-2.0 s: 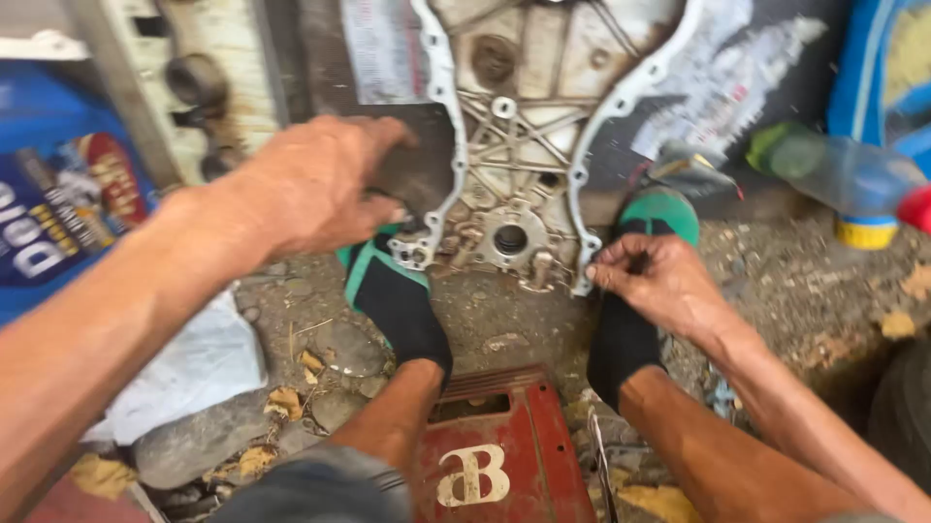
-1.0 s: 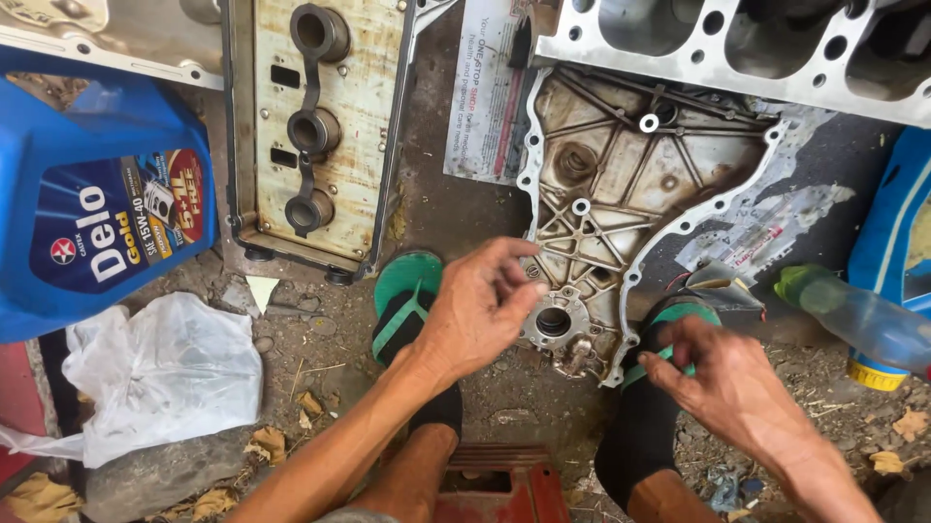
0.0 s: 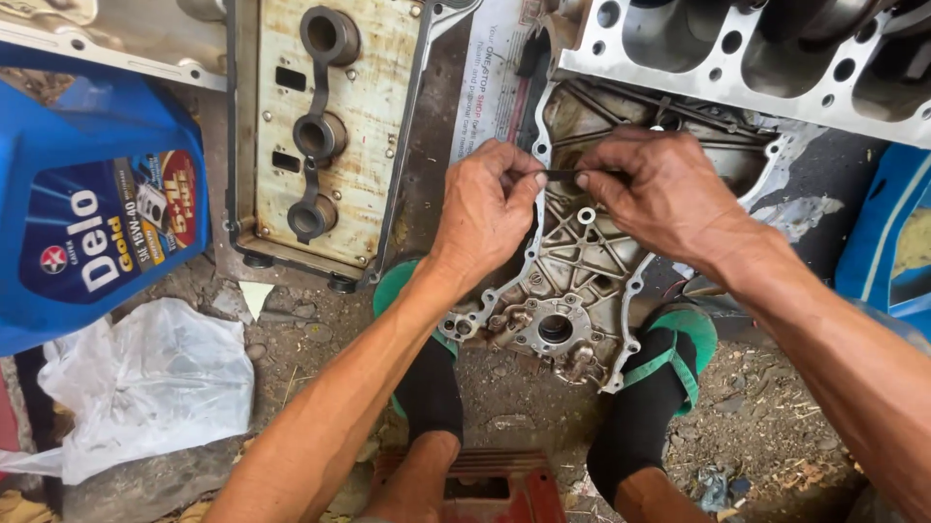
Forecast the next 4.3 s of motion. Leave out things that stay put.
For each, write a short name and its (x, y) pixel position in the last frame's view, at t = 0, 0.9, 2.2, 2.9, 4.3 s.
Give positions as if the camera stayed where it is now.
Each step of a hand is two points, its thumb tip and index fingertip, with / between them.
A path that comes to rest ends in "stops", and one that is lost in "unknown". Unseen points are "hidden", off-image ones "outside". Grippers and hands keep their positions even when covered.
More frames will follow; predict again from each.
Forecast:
small dark scraper blade: (561, 176) (548, 164) (544, 140) (539, 211) hidden
left hand: (538, 180)/(540, 176) (504, 196)/(518, 165) (482, 313)/(476, 254) (479, 313)/(473, 255) (504, 307)/(484, 293)
right hand: (585, 182)/(586, 184) (580, 165)/(579, 172) (560, 141)/(558, 150) (565, 206)/(580, 210) (552, 292)/(563, 293)

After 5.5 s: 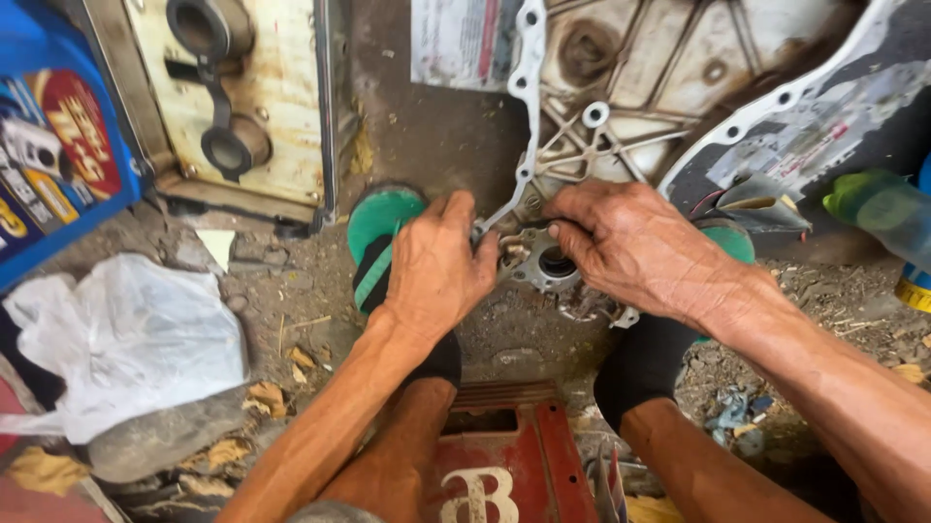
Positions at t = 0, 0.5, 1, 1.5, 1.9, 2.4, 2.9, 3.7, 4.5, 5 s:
small dark scraper blade: (541, 222) (575, 218) (612, 214) hidden hidden hidden hidden hidden hidden hidden
folded grey sandpaper: (761, 205) (761, 205) (761, 205) (761, 205) (753, 214) (781, 206) (670, 181) (545, 35) (546, 19) (528, 111)
left hand: (490, 239)/(472, 223) (476, 240)/(457, 231) (505, 194)/(486, 184) (520, 202)/(515, 208) (518, 198)/(515, 169) (515, 206)/(511, 163) (537, 190)/(530, 148) (541, 12)/(509, 13) (547, 5)/(509, 9) (523, 97)/(495, 107)
right hand: (549, 231)/(555, 232) (592, 215)/(595, 220) (624, 222)/(608, 218) (692, 214)/(693, 211) (752, 233)/(760, 203) (804, 218)/(797, 204) (655, 170)/(672, 126) (612, 93)/(635, 78) (610, 100)/(637, 80) (614, 104)/(640, 83)

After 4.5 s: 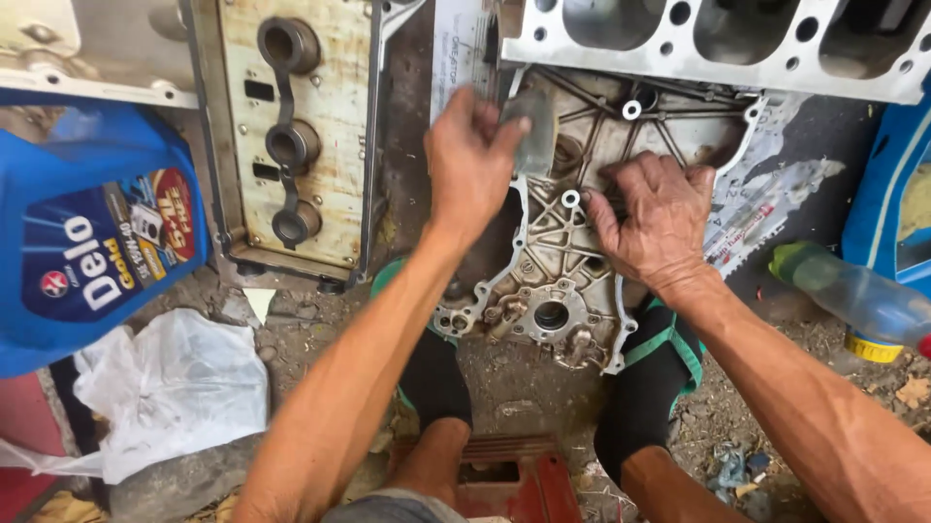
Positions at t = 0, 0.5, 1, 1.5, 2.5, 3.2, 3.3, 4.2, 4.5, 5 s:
folded grey sandpaper: (529, 131) (518, 197) (521, 178) (530, 200) (528, 223) (524, 223) (527, 190) (505, 209) (520, 170) (520, 163)
left hand: (529, 123)/(501, 125) (514, 187)/(492, 195) (520, 165)/(494, 175) (527, 188)/(509, 196) (523, 208)/(505, 221) (516, 213)/(500, 222) (521, 174)/(505, 189) (506, 202)/(483, 203) (522, 162)/(504, 155) (520, 167)/(492, 184)

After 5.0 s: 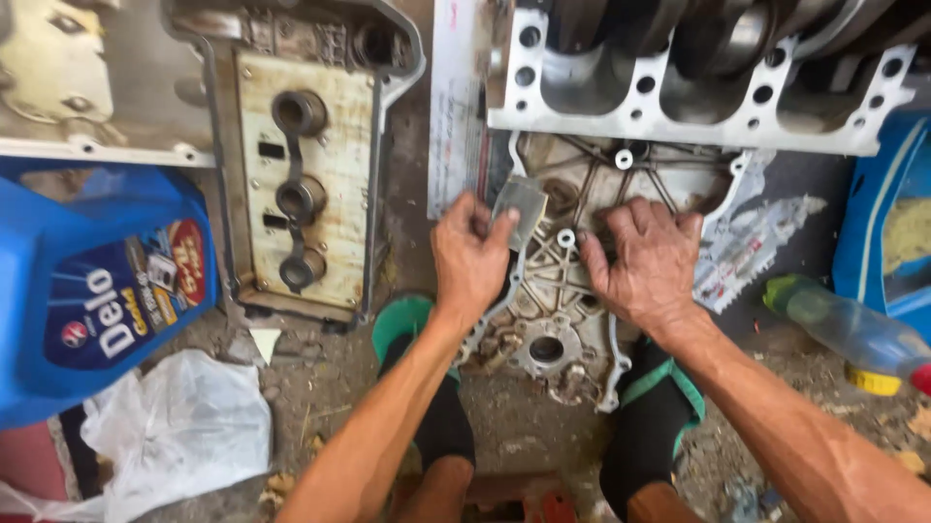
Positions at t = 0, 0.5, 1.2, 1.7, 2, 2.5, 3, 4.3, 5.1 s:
folded grey sandpaper: (518, 212) (528, 151) (518, 267) (536, 278) (522, 183) (515, 195) (518, 234) (514, 251) (647, 266)
left hand: (517, 217)/(492, 232) (518, 156)/(511, 159) (518, 271)/(490, 288) (524, 305)/(524, 289) (522, 294)/(506, 292) (520, 294)/(508, 287) (520, 297)/(507, 290) (520, 296)/(506, 291) (543, 281)/(529, 267)
right hand: (581, 234)/(601, 222) (589, 227)/(608, 216) (582, 252)/(591, 246) (522, 273)/(528, 264) (519, 188)/(512, 182) (513, 190)/(523, 195) (512, 236)/(519, 241) (510, 252)/(522, 264) (647, 255)/(652, 243)

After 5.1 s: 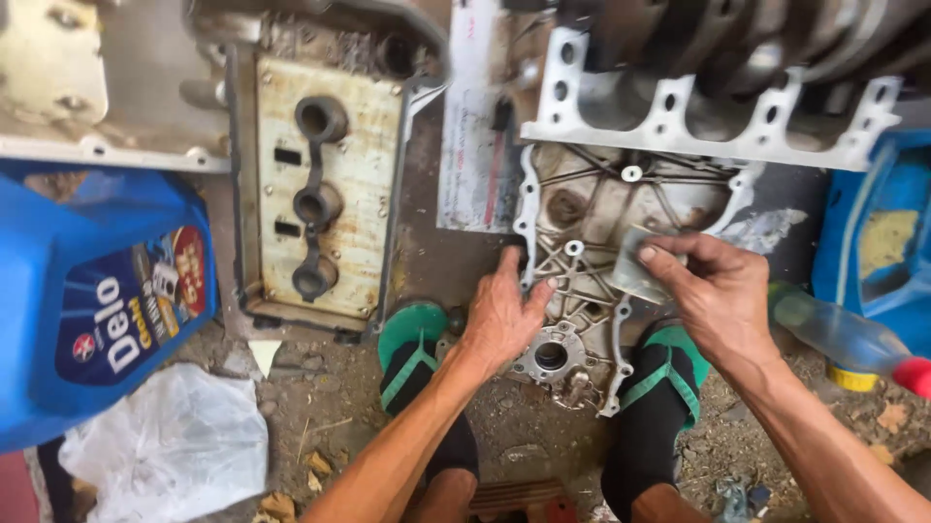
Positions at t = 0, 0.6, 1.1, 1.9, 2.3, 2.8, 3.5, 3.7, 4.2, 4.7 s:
aluminium engine timing cover: (589, 263) (611, 346) (588, 357) (584, 345) (573, 358) (574, 346) (575, 342) (562, 342) (574, 343) (566, 340)
folded grey sandpaper: (646, 264) (665, 224) (563, 278) (592, 218) (562, 275) (548, 289) (545, 272) (537, 314) (573, 217) (550, 267)
left hand: (543, 282)/(528, 269) (545, 350)/(536, 342) (560, 348)/(534, 321) (543, 351)/(521, 321) (536, 363)/(515, 337) (492, 375)/(458, 331) (460, 394)/(431, 342) (482, 390)/(430, 340) (479, 385)/(433, 348) (475, 384)/(430, 353)
right hand: (646, 255)/(649, 243) (666, 226)/(664, 207) (564, 278)/(558, 279) (587, 206)/(590, 217) (574, 272)/(565, 275) (556, 286)/(567, 314) (556, 255)/(577, 273) (543, 312)/(539, 315) (569, 208)/(579, 216) (544, 268)/(548, 273)

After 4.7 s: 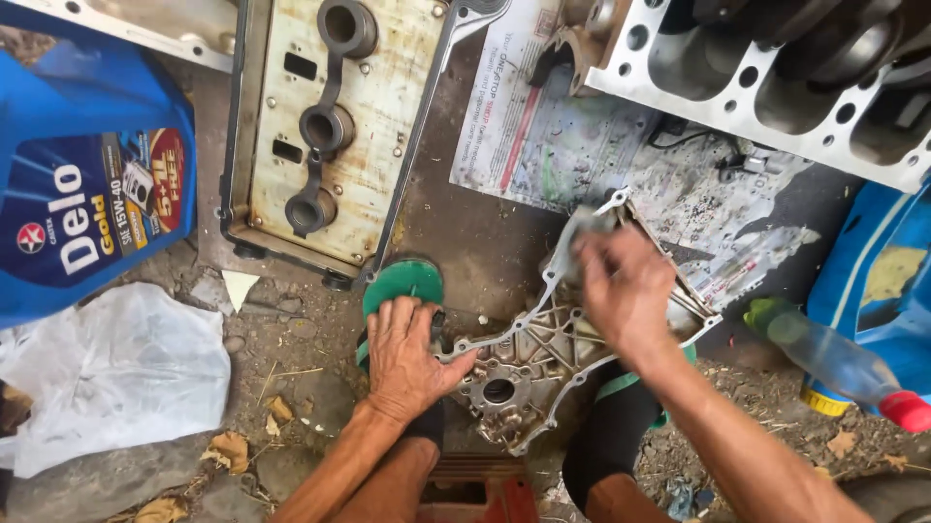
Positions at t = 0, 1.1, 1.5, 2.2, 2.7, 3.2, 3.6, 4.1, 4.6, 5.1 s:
aluminium engine timing cover: (582, 321) (585, 325) (587, 328) (587, 333) (590, 333) (588, 339) (619, 314) (630, 296) (604, 308) (621, 311)
folded grey sandpaper: (580, 243) (596, 234) (610, 204) (611, 202) (618, 247) (566, 287) (652, 237) (674, 219) (673, 223) (635, 208)
left hand: (480, 352)/(438, 313) (475, 347)/(446, 309) (478, 351)/(444, 313) (474, 354)/(443, 314) (480, 360)/(448, 318) (449, 338)/(448, 336) (437, 327)/(465, 289) (435, 324)/(463, 259) (400, 262)/(412, 256) (433, 284)/(409, 217)
right hand: (574, 242)/(578, 248) (605, 242)/(606, 253) (622, 200)/(612, 191) (616, 200)/(609, 201) (620, 251)/(616, 244) (567, 294)/(562, 291) (642, 235)/(641, 230) (673, 218)/(691, 183) (680, 219)/(672, 199) (632, 206)/(634, 202)

